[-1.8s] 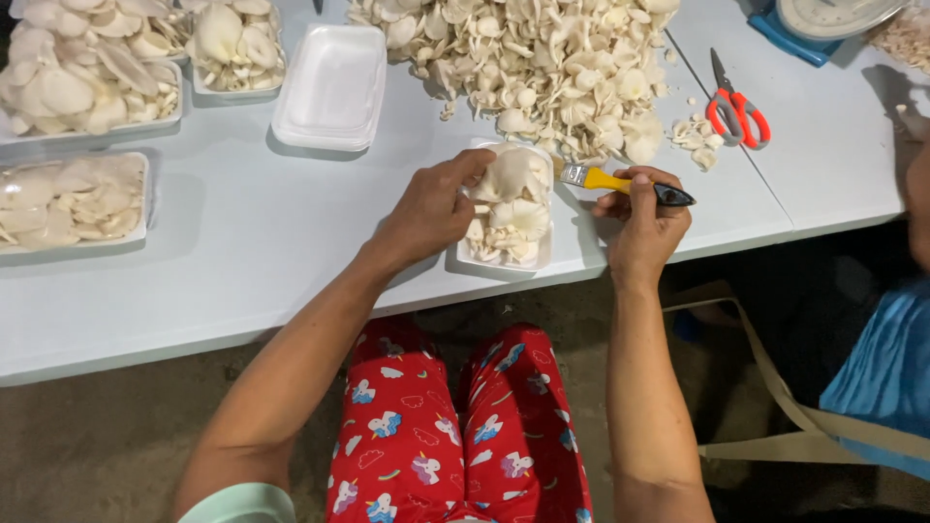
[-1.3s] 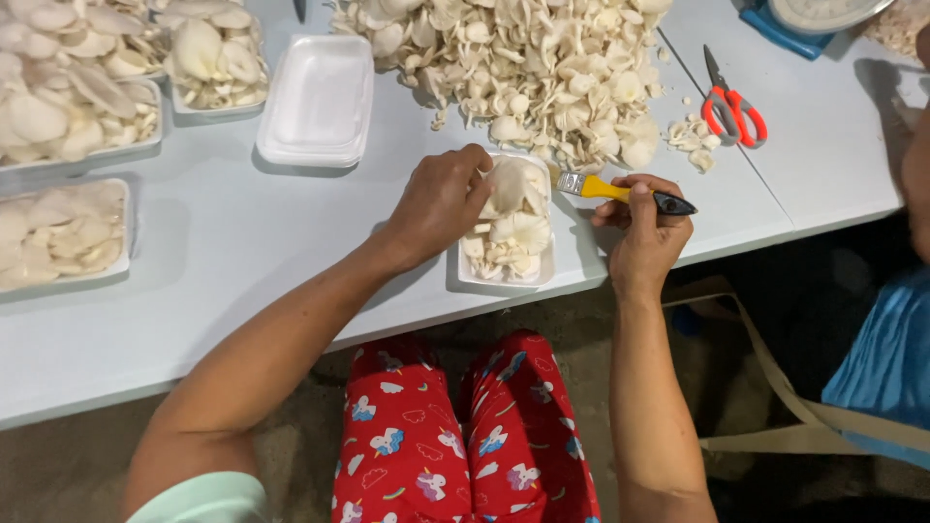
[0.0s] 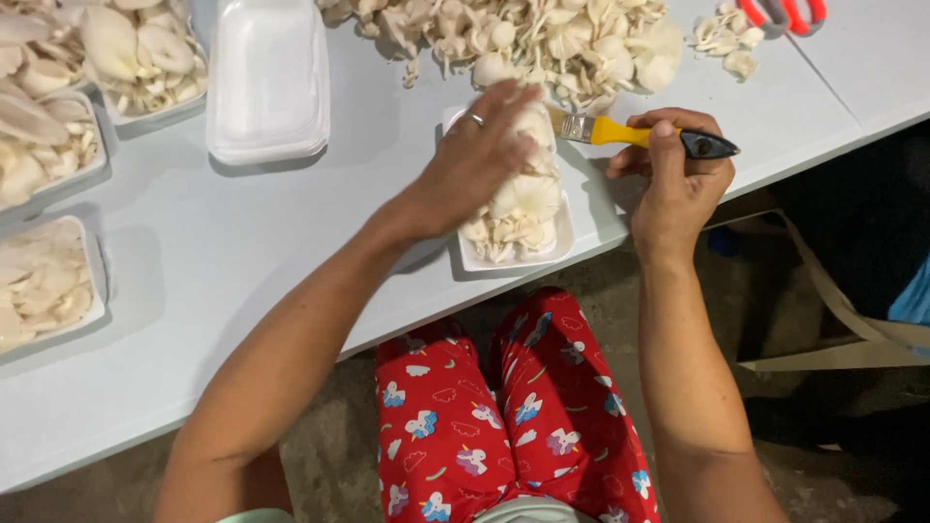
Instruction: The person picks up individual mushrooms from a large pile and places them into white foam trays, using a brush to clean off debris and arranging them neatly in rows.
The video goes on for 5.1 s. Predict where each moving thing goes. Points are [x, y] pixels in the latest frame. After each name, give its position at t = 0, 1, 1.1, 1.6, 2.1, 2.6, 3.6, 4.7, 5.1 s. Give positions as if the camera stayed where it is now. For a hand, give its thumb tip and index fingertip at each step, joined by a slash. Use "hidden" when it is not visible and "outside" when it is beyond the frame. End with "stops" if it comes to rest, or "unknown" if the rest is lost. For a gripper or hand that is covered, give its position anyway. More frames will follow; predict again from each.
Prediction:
yellow and black paintbrush: [631, 135] [631, 134] [643, 130] [642, 153] [624, 159] [662, 129] [659, 119] [634, 120] [641, 125]
small oyster mushroom: hidden hidden hidden hidden hidden hidden [523, 11] [506, 237] [512, 239]
left hand: [528, 131]/[536, 87] [466, 175]/[491, 98] [470, 175]/[494, 94] [485, 166]/[508, 135] [509, 150]/[528, 159] [509, 152]/[520, 116] [512, 36]/[527, 15] [502, 241]/[512, 232] [489, 258]/[508, 235]
right hand: [664, 122]/[651, 125] [691, 132]/[667, 123] [710, 131]/[685, 122] [710, 142]/[678, 140] [670, 145]/[646, 147] [733, 136]/[696, 133] [708, 128]/[691, 119] [672, 138]/[657, 114] [683, 138]/[664, 121]

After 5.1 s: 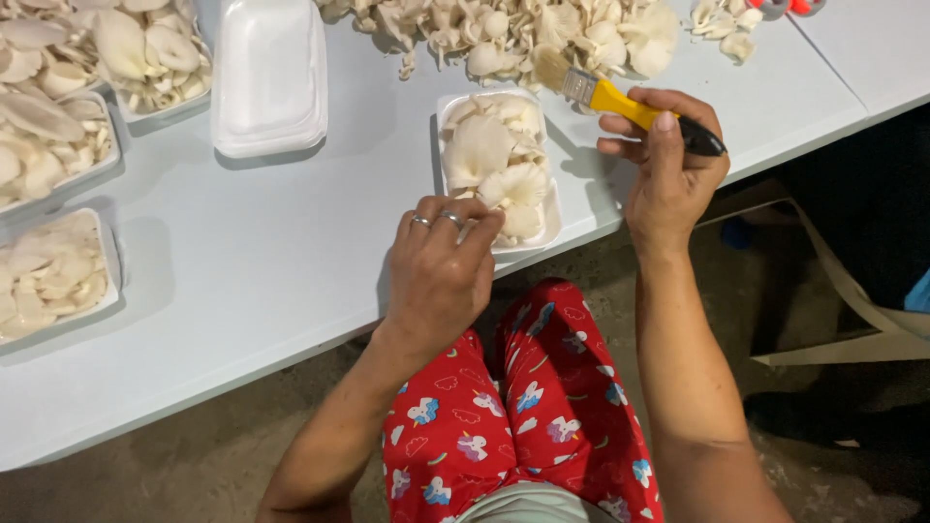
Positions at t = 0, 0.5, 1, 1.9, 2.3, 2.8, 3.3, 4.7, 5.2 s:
yellow and black paintbrush: [625, 105] [632, 122] [631, 120] [629, 125] [627, 127] [630, 127] [633, 131] [627, 121] [625, 121]
flat pale oyster mushroom: hidden hidden [520, 24] [476, 32] [518, 202] [516, 200] [523, 191] stops
small oyster mushroom: hidden hidden hidden hidden hidden hidden hidden [410, 39] [472, 203]
left hand: [478, 240]/[494, 216] [511, 29]/[528, 21] [514, 26]/[525, 30] [463, 7]/outside [502, 207]/[503, 194] [464, 213]/[477, 197] [497, 203]/[489, 197] [399, 38]/[412, 25] [469, 208]/[485, 180]

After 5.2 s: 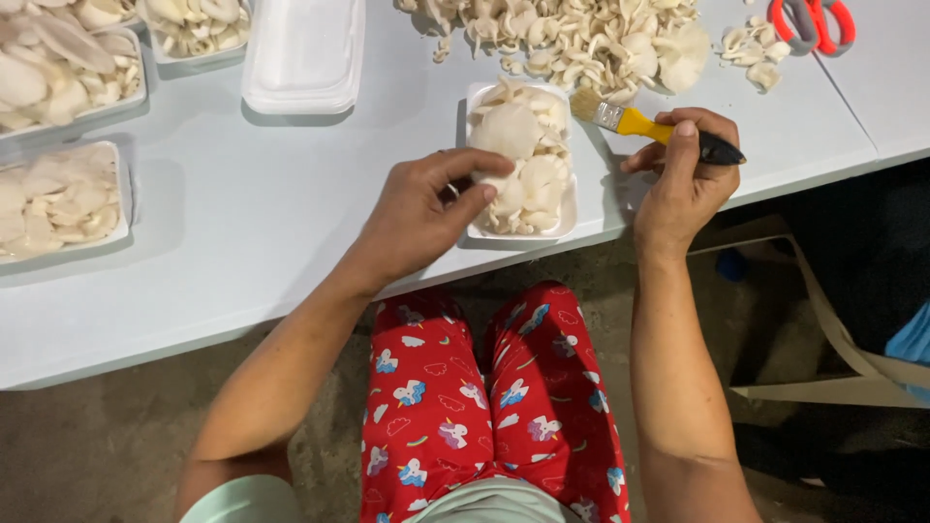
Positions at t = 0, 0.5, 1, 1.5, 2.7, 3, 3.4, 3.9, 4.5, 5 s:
yellow and black paintbrush: [651, 128] [652, 129] [684, 120] [741, 102] [719, 112] [718, 109] [726, 107] [706, 105] [685, 117] [687, 114]
round cream mushroom cap: hidden hidden hidden [633, 57] [561, 202] [559, 200] [553, 193] [546, 185] [546, 185] hidden
small white mushroom cap: hidden hidden hidden hidden hidden hidden hidden hidden [590, 2] [544, 175]
left hand: [491, 189]/[510, 164] [488, 198]/[518, 181] [492, 185]/[498, 172] [591, 80]/[608, 94] [558, 180]/[560, 196] [576, 207]/[542, 213] [577, 215]/[560, 187] [635, 37]/[646, 39] [580, 11]/[581, 12] [548, 183]/[541, 166]
right hand: [692, 123]/[676, 118] [694, 121]/[675, 116] [740, 142]/[721, 118] [738, 139]/[743, 111] [734, 141]/[732, 113] [734, 139]/[731, 113] [736, 145]/[740, 116] [719, 135]/[714, 112] [708, 139]/[697, 119] [709, 137]/[700, 113]

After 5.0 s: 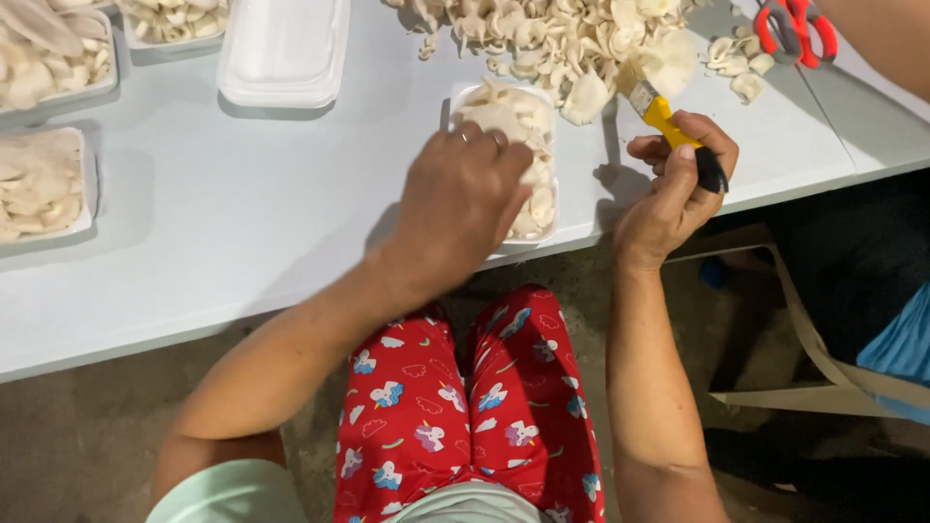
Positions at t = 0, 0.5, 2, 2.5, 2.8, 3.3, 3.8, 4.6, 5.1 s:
yellow and black paintbrush: [667, 123] [667, 125] [676, 124] [675, 121] [671, 121] [673, 129] [675, 129] [737, 124] [723, 117]
small white mushroom cap: [526, 180] [508, 177] [500, 192] [510, 191] [510, 191] [510, 191] [510, 191] [510, 191] hidden
cream oyster mushroom piece: [586, 97] [586, 97] [586, 97] [586, 97] [592, 99] [544, 90] [542, 105] [534, 114] [534, 114]
left hand: [527, 188]/[521, 171] [517, 186]/[527, 183] [524, 222]/[507, 213] [583, 82]/[612, 74] [599, 82]/[591, 80] [535, 72]/[548, 75] [517, 88]/[545, 93] [589, 53]/[594, 62] [657, 34]/[669, 39]
right hand: [688, 148]/[680, 123] [689, 147]/[683, 126] [703, 158]/[691, 130] [700, 156]/[689, 130] [699, 154]/[688, 130] [697, 157]/[687, 130] [702, 158]/[686, 131] [718, 165]/[729, 136] [718, 161]/[727, 133]

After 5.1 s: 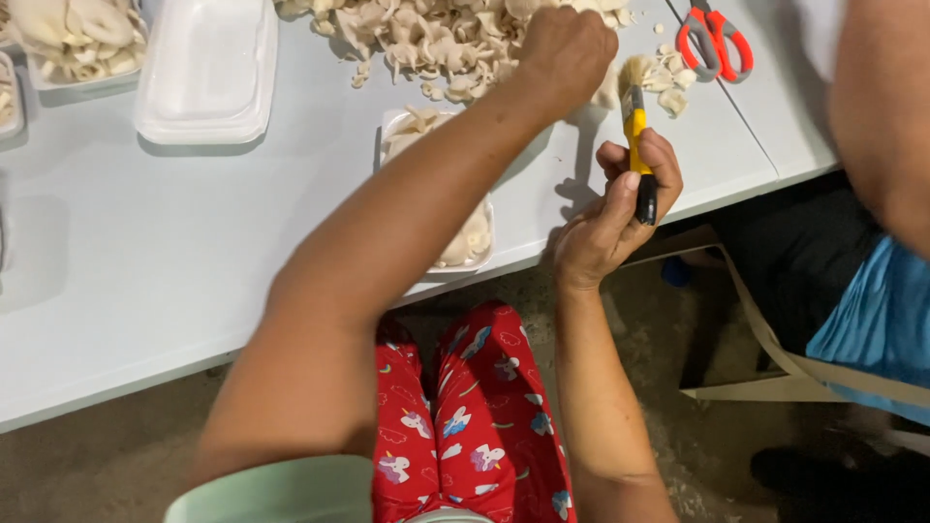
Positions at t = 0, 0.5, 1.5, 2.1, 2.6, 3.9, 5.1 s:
yellow and black paintbrush: [636, 137] [626, 145] [609, 139] [623, 133] [561, 140] [525, 147] [508, 119]
white foam tray of mushrooms: [439, 192] [439, 192] [439, 192] [430, 194] [414, 210] stops
large fan-shaped oyster mushroom: [606, 80] [484, 30] [412, 78] [441, 144] [426, 156] [429, 143] [429, 143]
left hand: [586, 52]/[598, 56] [484, 45]/[498, 57] [428, 58]/[436, 61] [442, 135]/[456, 131] [414, 152]/[429, 137] [455, 72]/[456, 80] [413, 62]/[413, 42]
right hand: [636, 180]/[642, 151] [633, 184]/[639, 157] [628, 172]/[625, 145] [622, 169]/[627, 142] [588, 150]/[578, 131] [543, 156]/[534, 142] [523, 150]/[523, 117]

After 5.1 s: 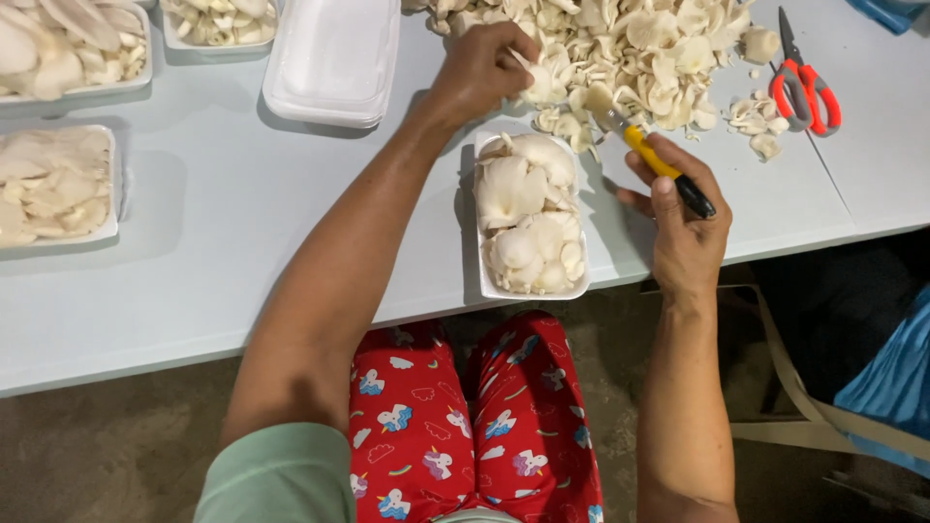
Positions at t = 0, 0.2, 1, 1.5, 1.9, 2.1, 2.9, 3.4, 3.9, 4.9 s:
yellow and black paintbrush: [645, 150] [645, 152] [644, 158] [647, 160] [646, 159] [645, 159] [646, 160] [644, 175] [653, 167] [652, 154]
round mushroom with thin stem: [535, 78] [533, 68] [568, 172] [561, 144] [558, 182] [554, 188] [545, 200] stops
left hand: [533, 78]/[538, 60] [527, 62]/[531, 55] [549, 162]/[567, 162] [539, 138]/[560, 132] [535, 172]/[564, 169] [530, 176]/[556, 179] [535, 177]/[541, 182] [481, 65]/[490, 77] [553, 43]/[565, 39] unknown
right hand: [661, 182]/[655, 150] [659, 184]/[652, 154] [667, 178]/[656, 153] [668, 178]/[659, 154] [669, 176]/[658, 153] [669, 177]/[657, 153] [668, 177]/[658, 155] [680, 187]/[669, 165] [678, 182]/[667, 162] [677, 169]/[673, 151]

